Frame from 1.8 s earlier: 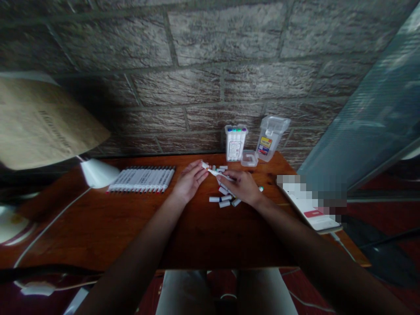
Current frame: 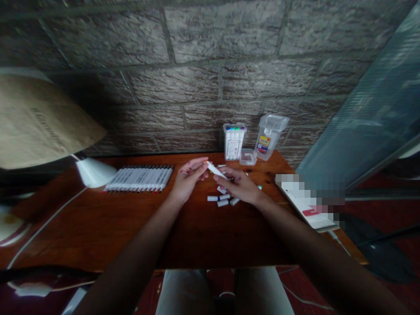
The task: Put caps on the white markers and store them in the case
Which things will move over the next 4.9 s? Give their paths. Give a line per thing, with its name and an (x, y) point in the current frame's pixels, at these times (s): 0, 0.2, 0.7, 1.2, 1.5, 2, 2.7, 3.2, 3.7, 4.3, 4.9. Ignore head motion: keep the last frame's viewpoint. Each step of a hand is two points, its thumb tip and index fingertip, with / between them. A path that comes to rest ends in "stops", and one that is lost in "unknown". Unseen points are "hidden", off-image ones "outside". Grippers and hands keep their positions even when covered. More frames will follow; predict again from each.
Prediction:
white marker with orange ends: (220, 174) (220, 176) (221, 175) (220, 177) (219, 177) (215, 177) (226, 184) (226, 186) (232, 191) (240, 186) (240, 178)
white marker cap with orange tip: (211, 166) (211, 169) (211, 168) (212, 171) (212, 172) (211, 172) (217, 163) (214, 167) (231, 171) (249, 166) (252, 159)
left hand: (209, 167)/(208, 160) (209, 167)/(208, 161) (210, 166)/(209, 160) (211, 167)/(209, 166) (212, 169)/(209, 167) (207, 166)/(212, 169) (216, 170)/(218, 175) (216, 170)/(220, 169) (221, 174)/(224, 174) (213, 165)/(217, 170) (229, 184)/(225, 197)
right hand: (214, 178)/(212, 176) (214, 178)/(212, 177) (215, 177)/(212, 179) (214, 179)/(209, 177) (215, 177)/(210, 180) (213, 175)/(210, 185) (220, 164)/(215, 183) (217, 167)/(215, 183) (233, 154)/(234, 185) (250, 151)/(247, 179) (259, 144)/(247, 168)

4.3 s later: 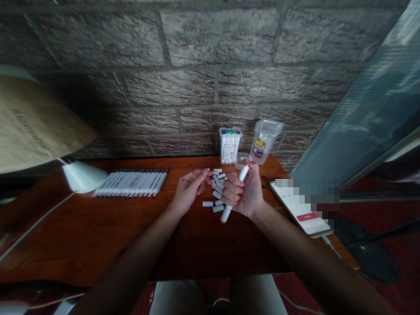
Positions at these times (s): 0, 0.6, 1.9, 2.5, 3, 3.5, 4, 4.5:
white marker with orange ends: (235, 192) (235, 185) (212, 176) stops
white marker cap with orange tip: (244, 172) (247, 165) (225, 168) (227, 168) (227, 167) (228, 168) (227, 167) (230, 164)
left hand: (208, 171)/(212, 175) (224, 190)/(220, 203) (212, 181)/(212, 181) stops
right hand: (245, 157)/(242, 186) (254, 150)/(242, 175) (224, 164)/(222, 165) (222, 167)/(221, 166) (223, 166)/(221, 166) (223, 166)/(220, 166) (224, 166)/(220, 166) (233, 159)/(230, 157)

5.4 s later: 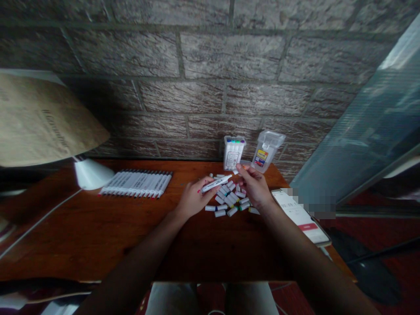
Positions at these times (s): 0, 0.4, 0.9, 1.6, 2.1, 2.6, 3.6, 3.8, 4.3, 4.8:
white marker with orange ends: (217, 183) (217, 181) (217, 182) (218, 180) (228, 178) (232, 184) (250, 187) (246, 190) (238, 180) (219, 177)
white marker cap with orange tip: (236, 171) (231, 174) (230, 175) (231, 173) (239, 164) (249, 172) (266, 171) (262, 175) (255, 168) (228, 175)
left hand: (218, 187)/(217, 183) (218, 187)/(217, 185) (217, 186)/(217, 184) (218, 185)/(218, 188) (225, 192)/(219, 203) (226, 195)/(225, 197) (214, 182)/(219, 193) (215, 182)/(220, 194) (228, 198)/(225, 189) (214, 183)/(215, 177)
right hand: (237, 165)/(239, 171) (229, 171)/(231, 175) (228, 174)/(226, 169) (221, 181)/(219, 174) (229, 173)/(227, 170) (262, 159)/(236, 168) (272, 160)/(261, 180) (269, 162)/(259, 182) (261, 158)/(252, 169) (232, 171)/(225, 168)

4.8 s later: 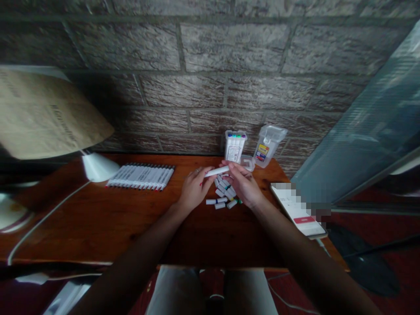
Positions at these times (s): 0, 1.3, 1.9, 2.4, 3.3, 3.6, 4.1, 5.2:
white marker with orange ends: (219, 171) (224, 172) (238, 176) (247, 180) (230, 174) (226, 171) (228, 171) (223, 169)
white marker cap with orange tip: (228, 168) (238, 163) (253, 165) (262, 169) (246, 166) (242, 165) (244, 166) (244, 169)
left hand: (214, 176)/(215, 170) (218, 180)/(220, 178) (229, 192)/(225, 189) (224, 186)/(220, 190) (220, 183)/(221, 182) (217, 178)/(216, 173) (219, 180)/(218, 173) (211, 168)/(210, 164)
right hand: (231, 164)/(225, 162) (227, 167)/(229, 160) (267, 154)/(246, 165) (268, 155)/(258, 172) (250, 156)/(242, 164) (248, 156)/(237, 164) (250, 155)/(239, 164) (249, 161)/(237, 166)

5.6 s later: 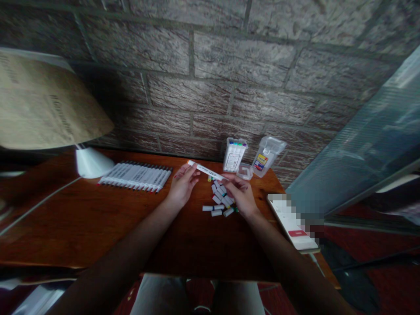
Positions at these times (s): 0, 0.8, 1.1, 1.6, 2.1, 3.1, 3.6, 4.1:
white marker with orange ends: (205, 171) (203, 175) (204, 176) (204, 178) (217, 169) (239, 128) hidden hidden
white marker cap with orange tip: (219, 177) (211, 191) (211, 192) (211, 193) (221, 182) hidden hidden hidden
left hand: (199, 164)/(194, 166) (199, 164)/(199, 164) (200, 165)/(199, 165) (201, 165)/(201, 166) (209, 170)/(213, 178) (209, 173)/(211, 185) stops
right hand: (223, 180)/(220, 176) (208, 196)/(206, 188) (208, 197)/(206, 190) (207, 198)/(205, 191) (215, 184)/(214, 188) (236, 126)/(241, 123) (233, 137)/(232, 138) unknown

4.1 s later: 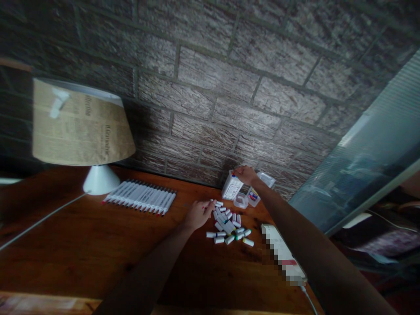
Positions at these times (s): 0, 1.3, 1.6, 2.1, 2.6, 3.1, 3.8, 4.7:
left hand: (216, 200)/(215, 211) (212, 202)/(201, 211) (215, 206)/(203, 214) (216, 209)/(210, 216) (217, 210)/(211, 215) (217, 208)/(211, 214) (214, 205)/(208, 213) (212, 212)/(209, 215)

